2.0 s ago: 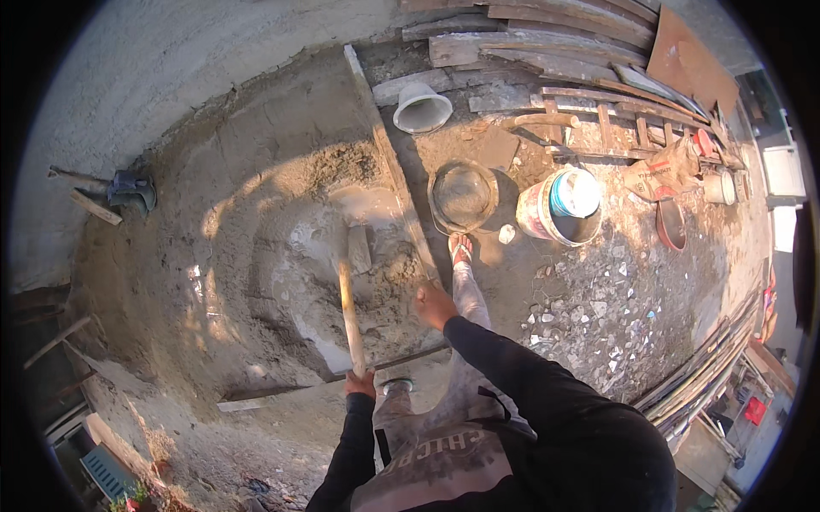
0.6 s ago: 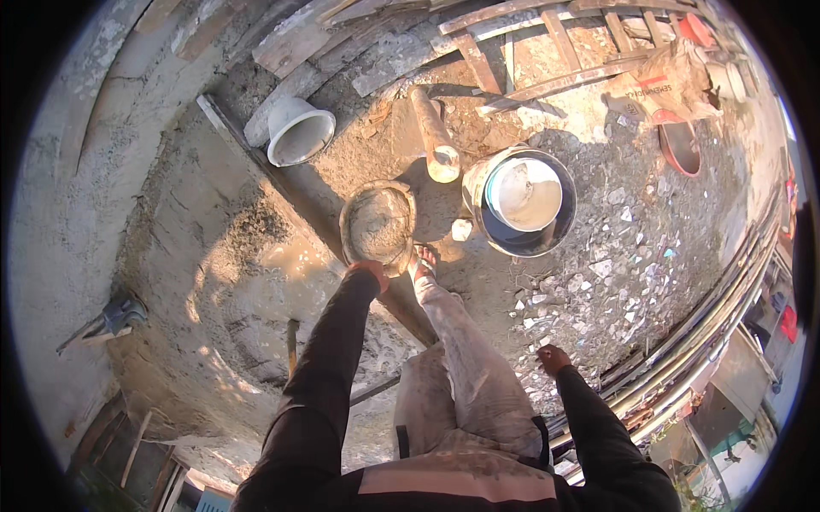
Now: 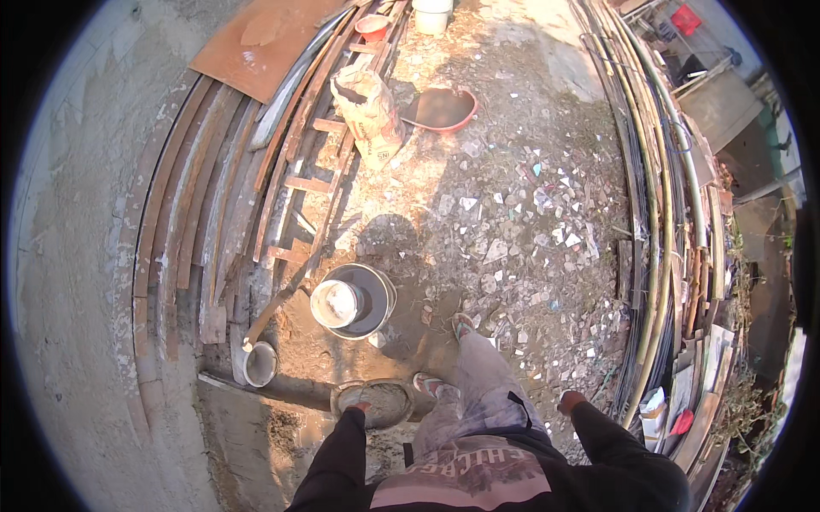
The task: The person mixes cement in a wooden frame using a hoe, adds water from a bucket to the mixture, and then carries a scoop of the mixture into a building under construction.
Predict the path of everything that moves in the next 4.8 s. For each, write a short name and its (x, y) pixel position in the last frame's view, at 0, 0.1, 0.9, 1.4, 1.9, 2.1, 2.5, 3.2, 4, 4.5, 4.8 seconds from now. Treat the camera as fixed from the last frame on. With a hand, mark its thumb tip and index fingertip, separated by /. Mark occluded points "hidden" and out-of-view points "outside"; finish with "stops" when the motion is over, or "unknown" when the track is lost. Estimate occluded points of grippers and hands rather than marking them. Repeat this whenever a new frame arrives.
bucket of wet mortar: (375, 403) (376, 398) (455, 196) (437, 168) (428, 155) (436, 150) (448, 116) (466, 41) (478, 6) outside outside
broken orange basin scoop: (439, 109) (439, 109) (439, 109) (439, 109) (439, 109) (450, 98) (571, 71) (593, 76) (578, 8) outside outside
left hand: (372, 405)/(371, 401) (370, 396)/(364, 392) (442, 188)/(443, 194) (431, 161)/(431, 167) (424, 157)/(423, 160) (426, 148)/(425, 150) (433, 96)/(434, 97) (456, 15)/(460, 14) outside outside outside
right hand: (555, 407)/(564, 405) (547, 406)/(550, 403) (603, 187)/(603, 190) (577, 197)/(579, 200) (461, 126)/(465, 135) (471, 106)/(476, 112) (575, 89)/(577, 89) (609, 88)/(612, 94) (577, 12)/(577, 14) outside outside

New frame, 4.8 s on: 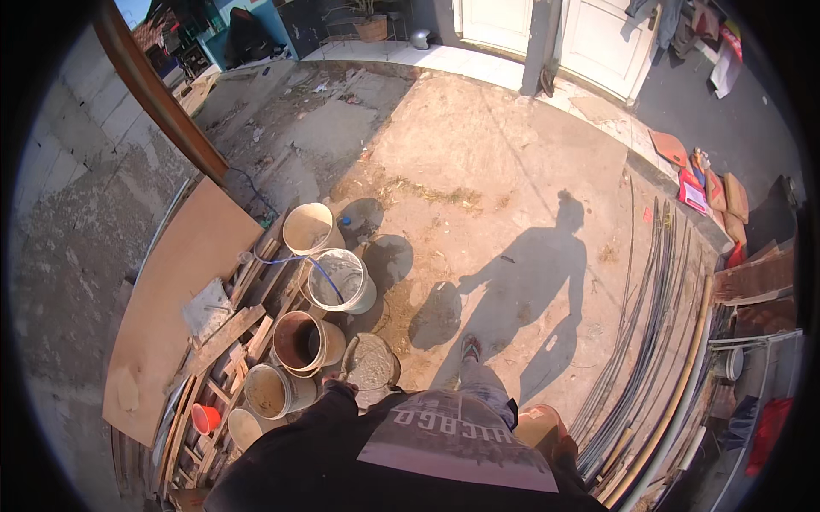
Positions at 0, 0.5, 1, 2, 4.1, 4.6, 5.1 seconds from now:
bucket of wet mortar: (369, 366) (407, 288) (404, 218) (318, 148) (203, 159) (179, 176) (157, 195)
broken orange basin scoop: (542, 433) (576, 240) (514, 150) (363, 73) (180, 148) (165, 156) (155, 176)
left hand: (334, 371)/(341, 375) (369, 298)/(378, 302) (376, 234)/(383, 236) (308, 156)/(316, 155) (203, 156)/(207, 156) (182, 174)/(182, 171) (157, 193)/(158, 189)
right hand: (556, 441)/(560, 438) (581, 254)/(581, 251) (511, 146)/(508, 148) (371, 78)/(370, 79) (179, 144)/(178, 144) (160, 154)/(160, 155) (150, 178)/(151, 180)

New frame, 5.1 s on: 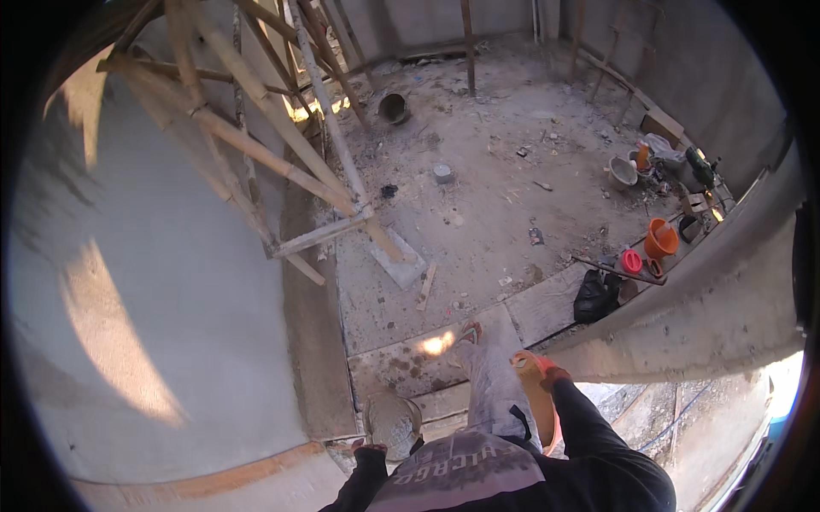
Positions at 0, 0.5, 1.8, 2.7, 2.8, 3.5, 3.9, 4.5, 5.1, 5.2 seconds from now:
bucket of wet mortar: (392, 424) hidden (427, 130) (408, 87) (409, 84) (393, 67) (382, 53) (356, 59) (319, 68) (316, 68)
broken orange basin scoop: (538, 398) (534, 292) (545, 137) (465, 65) (464, 64) (440, 49) (424, 28) (387, 30) (354, 36) hidden
left hand: (363, 437)/(366, 444) (358, 332)/(363, 338) (405, 132)/(406, 131) (395, 90)/(398, 89) (395, 87)/(398, 86) (381, 69)/(388, 68) (373, 57)/(375, 55) (348, 61)/(351, 62) (316, 70)/(319, 69) (311, 70)/(314, 69)
right hand: (543, 384)/(547, 377) (539, 288)/(541, 282) (543, 130)/(544, 133) (470, 60)/(471, 61) (467, 59)/(469, 60) (445, 44)/(447, 45) (421, 29)/(415, 30) (384, 31)/(379, 34) (349, 40)/(348, 42) (345, 39)/(344, 41)

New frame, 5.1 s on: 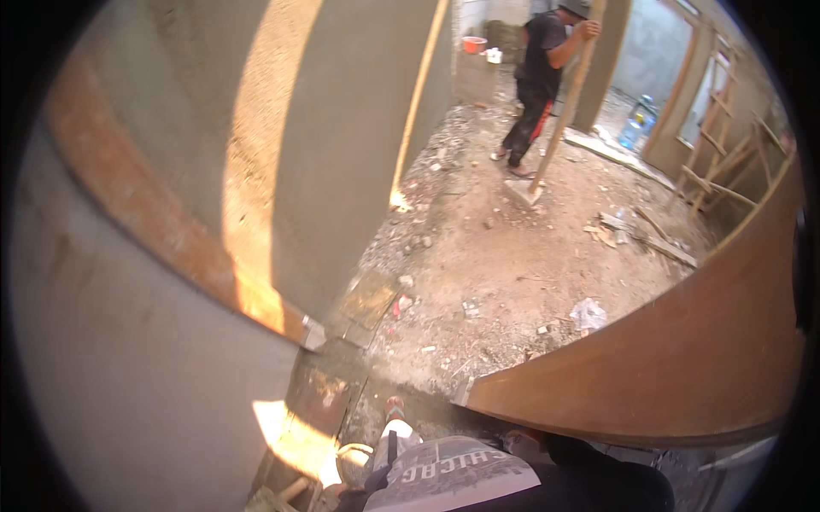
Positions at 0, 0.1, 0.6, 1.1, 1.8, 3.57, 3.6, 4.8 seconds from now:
bucket of wet mortar: (355, 465) (348, 451) (348, 347) (395, 248) (474, 214) (596, 173) (594, 170) (566, 116)
broken orange basin scoop: (525, 443) hidden hidden hidden (502, 307) (658, 258) (655, 253) (646, 159)
left hand: (345, 459)/(355, 462) (336, 440)/(345, 444) (337, 327)/(340, 335) (380, 230)/(378, 239) (456, 196)/(451, 198) (581, 166)/(582, 167) (582, 162)/(582, 163) (548, 113)/(550, 119)
right hand: (503, 441)/(497, 431) (496, 438)/(490, 427) (461, 401)/(461, 389) (443, 393)/(450, 383) (509, 293)/(518, 292) (668, 260)/(670, 266) (665, 255)/(667, 262) (654, 160)/(658, 162)

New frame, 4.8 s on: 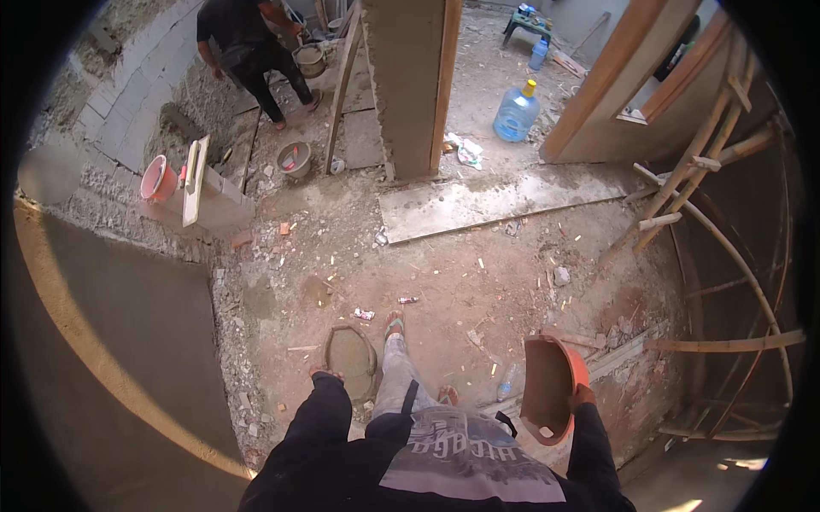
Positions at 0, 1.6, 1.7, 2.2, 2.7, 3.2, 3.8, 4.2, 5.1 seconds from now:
bucket of wet mortar: (350, 362) (351, 229) (351, 229) hidden hidden hidden hidden hidden hidden
broken orange basin scoop: (552, 388) (476, 369) (481, 376) (497, 472) (521, 501) (634, 440) (656, 448) (629, 484) (667, 459)
left hand: (316, 363)/(325, 369) (414, 290)/(413, 289) (431, 289)/(436, 287) (535, 345)/(530, 341) (544, 388)/(544, 387) (625, 424)/(620, 423) (701, 406)/(699, 402) (755, 356)/(758, 343) (761, 321)/(757, 320)
right hand: (569, 397)/(577, 397) (516, 391)/(523, 397) (518, 409)/(522, 417) (490, 496)/(482, 498) outside (644, 479)/(642, 479) (662, 481)/(662, 481) (657, 486)/(657, 485) (688, 463)/(689, 460)

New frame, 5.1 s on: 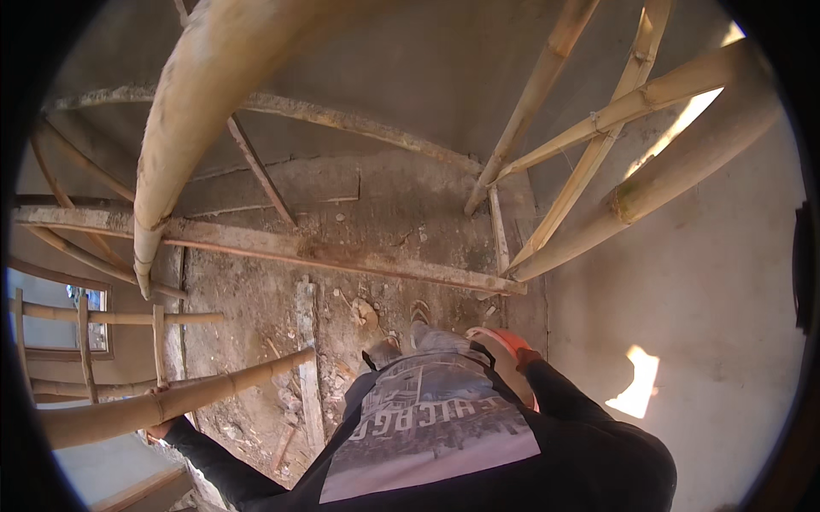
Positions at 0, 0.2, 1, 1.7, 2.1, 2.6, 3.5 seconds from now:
broken orange basin scoop: (505, 352) (502, 328) (474, 312) (407, 262) stops
left hand: (140, 411)/(149, 393) (138, 414)/(146, 398) (130, 418)/(137, 403) (128, 397)/(127, 388) (204, 392)/(199, 394) (542, 219)/(509, 191) (646, 226)/(606, 182)
right hand: (516, 370)/(515, 356) (506, 341)/(502, 321) (484, 317)/(484, 300) (441, 340)/(447, 336) (535, 413)/(538, 413) (564, 386)/(565, 383) (575, 257)/(574, 258)

